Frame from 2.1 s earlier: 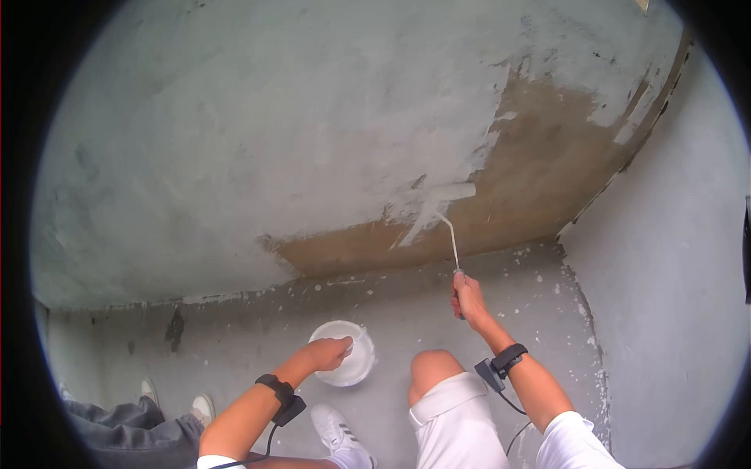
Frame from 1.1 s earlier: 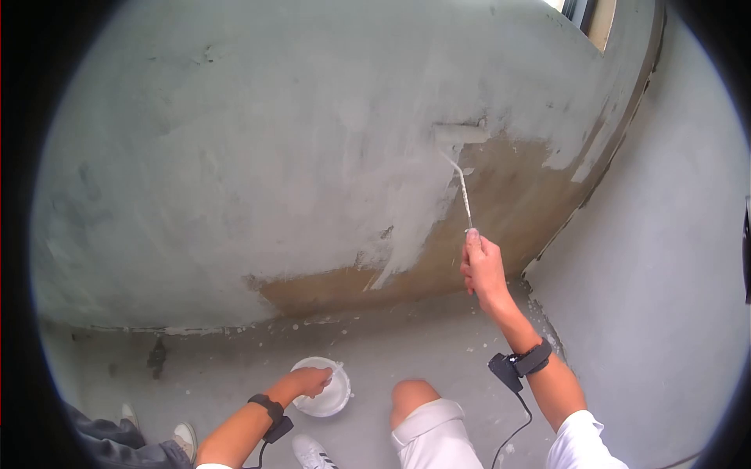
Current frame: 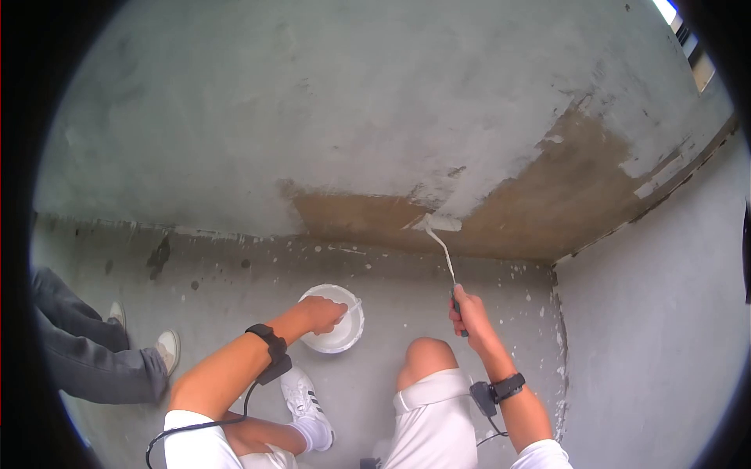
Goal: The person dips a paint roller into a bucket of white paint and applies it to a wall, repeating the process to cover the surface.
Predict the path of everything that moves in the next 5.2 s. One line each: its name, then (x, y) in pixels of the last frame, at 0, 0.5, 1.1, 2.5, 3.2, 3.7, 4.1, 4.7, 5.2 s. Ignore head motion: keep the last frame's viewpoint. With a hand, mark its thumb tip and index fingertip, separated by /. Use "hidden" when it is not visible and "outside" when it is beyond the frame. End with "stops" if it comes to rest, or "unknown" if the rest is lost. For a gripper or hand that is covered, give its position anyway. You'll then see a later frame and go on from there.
paint roller with teal handle: (447, 256) (458, 213) (454, 216) (441, 232) (459, 223) (463, 212) (450, 228) (433, 257) (434, 255)
left hand: (327, 324)/(333, 321) (328, 322)/(335, 322) (327, 323)/(332, 322) (340, 325)/(336, 322) (353, 334)/(345, 328) (346, 338)/(339, 335) stops
right hand: (458, 284)/(453, 306) (451, 250)/(442, 272) (449, 258)/(438, 276) (437, 270)/(429, 282) (452, 264)/(436, 278) (454, 252)/(439, 266) (444, 264)/(434, 280) (432, 280)/(426, 296) (434, 279)/(425, 297)

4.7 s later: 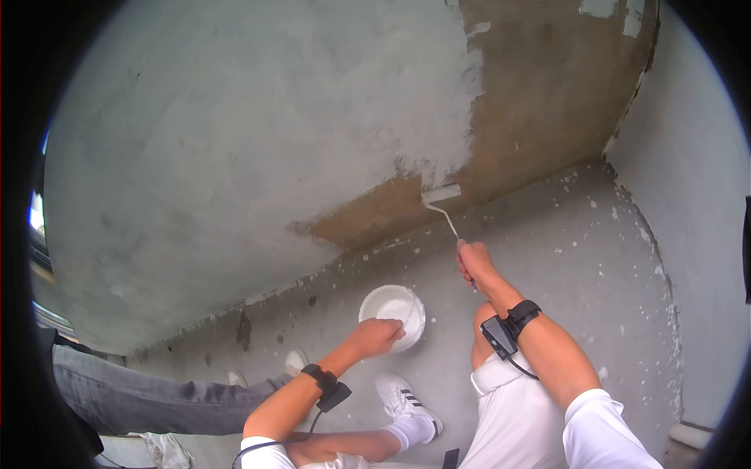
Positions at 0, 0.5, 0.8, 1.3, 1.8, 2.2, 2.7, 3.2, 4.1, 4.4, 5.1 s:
paint roller with teal handle: (448, 218) (448, 216) (445, 214) (446, 217) (446, 219) (444, 229) (441, 233) (444, 233) (447, 200) (448, 209) (430, 227)
left hand: (403, 333)/(395, 333) (401, 334)/(393, 335) (403, 329)/(394, 327) (479, 407)/(467, 406) (446, 375)/(446, 340) (449, 468)/(451, 438) outside (450, 442)/(454, 409) (413, 388)/(414, 379) (408, 375)/(403, 370) (405, 316)/(404, 311)
right hand: (460, 241)/(461, 260) (460, 240)/(461, 262) (459, 239)/(461, 259) (460, 240)/(461, 262) (457, 243)/(459, 259) (454, 245)/(455, 260) (451, 251)/(452, 261) (455, 246)/(458, 262) (461, 234)/(460, 246) (462, 240)/(461, 256) (450, 263)/(458, 261)

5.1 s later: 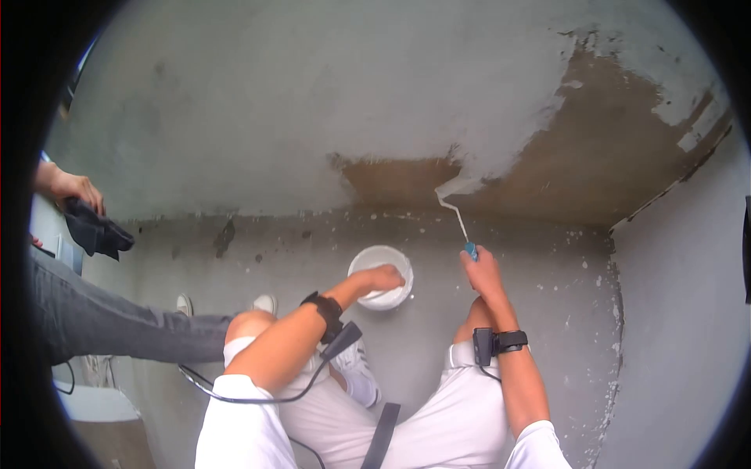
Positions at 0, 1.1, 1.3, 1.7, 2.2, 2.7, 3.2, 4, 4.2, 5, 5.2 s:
paint roller with teal handle: (459, 216) (372, 276) (369, 278) (350, 275) (351, 276) (353, 277) (357, 277) (372, 293) (376, 299) (384, 296) (392, 290)
left hand: (403, 286)/(399, 280) (352, 239)/(356, 240) (351, 245)/(356, 241) (351, 244)/(356, 239) (350, 245)/(355, 239) (350, 245)/(355, 239) (349, 246)/(354, 239) (347, 241)/(350, 237) (346, 242)/(349, 239) (344, 244)/(350, 240) (342, 248)/(347, 246)
right hand: (464, 255)/(469, 256) (412, 295)/(403, 287) (403, 292)/(396, 285) (378, 284)/(372, 272) (375, 284)/(370, 272) (376, 281)/(371, 267) (374, 278)/(380, 270) (402, 321)/(406, 306) (405, 338)/(414, 324) (406, 353)/(409, 364) (413, 361)/(418, 367)

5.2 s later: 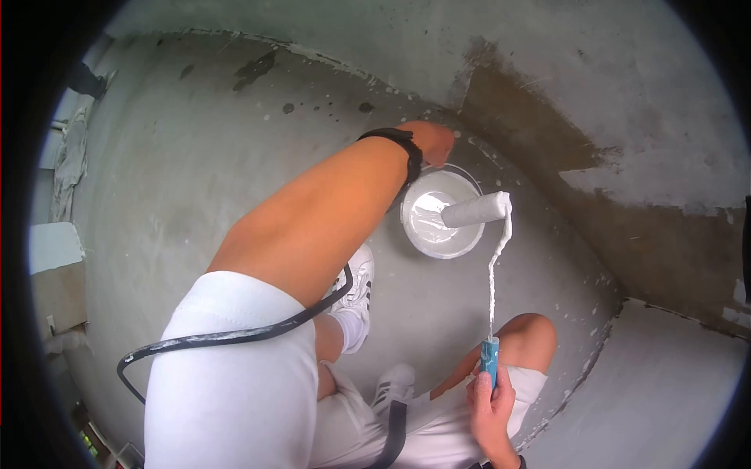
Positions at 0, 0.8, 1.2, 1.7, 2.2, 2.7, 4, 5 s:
paint roller with teal handle: (492, 267) (509, 273) (493, 263) (496, 250) (481, 267) (524, 250) (486, 260) (588, 236)
right hand: (481, 373)/(476, 376) (482, 376)/(480, 370) (486, 362)/(480, 355) (535, 319)/(532, 323) (526, 321)/(528, 320) (537, 325)/(533, 333) (508, 320)/(509, 340) (589, 304)/(573, 327)

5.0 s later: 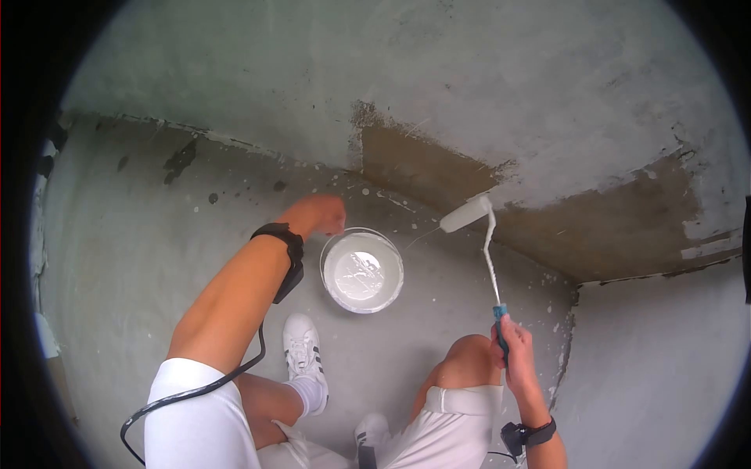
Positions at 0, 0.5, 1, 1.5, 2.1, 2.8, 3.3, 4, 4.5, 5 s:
paint roller with teal handle: (487, 256) (455, 193) (397, 161) (527, 223) (368, 150) (503, 229) (411, 186) (343, 161) (354, 158) (447, 207)
white paint bucket: (363, 272) (361, 272) (362, 271) (365, 271) (366, 270) (379, 273) (374, 275) (356, 266) (365, 272) (366, 270)
left hand: (334, 230)/(334, 232) (337, 235)/(335, 230) (337, 234)/(333, 232) (342, 235)/(338, 232) (340, 234)/(337, 234) (363, 251)/(357, 247) (372, 297)/(369, 292) (364, 300)/(362, 298) stops
right hand: (506, 315)/(498, 340) (466, 238)/(463, 261) (416, 199)/(418, 221) (535, 268)/(530, 291) (385, 173)/(392, 193) (512, 272)/(508, 284) (425, 214)/(425, 228) (365, 183)/(363, 195) (367, 189)/(373, 207) (458, 254)/(455, 268)

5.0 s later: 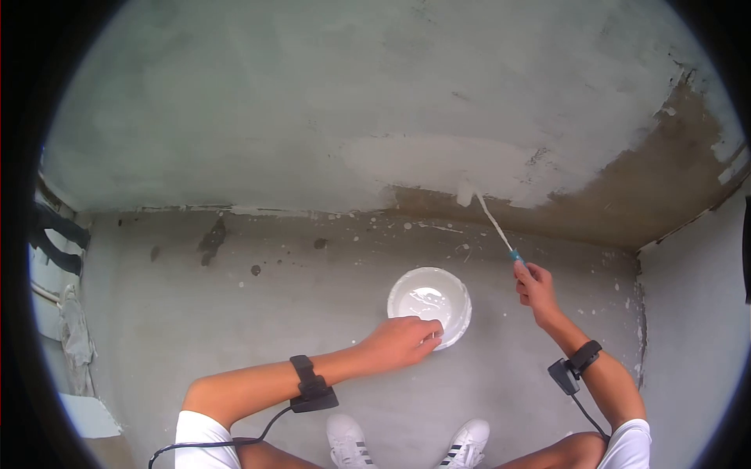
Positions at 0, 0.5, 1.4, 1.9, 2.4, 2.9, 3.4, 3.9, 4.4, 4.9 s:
paint roller with teal handle: (492, 219) (533, 234) (407, 216) (528, 237) (451, 229) (438, 223) (413, 224) (400, 219) (403, 239) (388, 218)
white paint bucket: (429, 308) (426, 307) (430, 306) (434, 306) (430, 305) (428, 306) (396, 325) (402, 325) (396, 328) (402, 332)
left hand: (437, 342)/(435, 338) (436, 340)/(432, 337) (431, 340)/(428, 336) (440, 338)/(436, 335) (433, 340)/(428, 338) (427, 330)/(422, 328) (386, 346)/(381, 346) (399, 355)/(392, 354) (398, 348)/(395, 355) (396, 350)/(394, 355)
right hand: (517, 264)/(518, 279) (539, 284)/(538, 300) (435, 249)/(445, 259) (545, 278)/(548, 289) (476, 268)/(484, 277) (469, 245)/(478, 253) (430, 231)/(434, 239) (408, 228)/(413, 231) (412, 243)/(410, 250) (425, 246)/(434, 240)

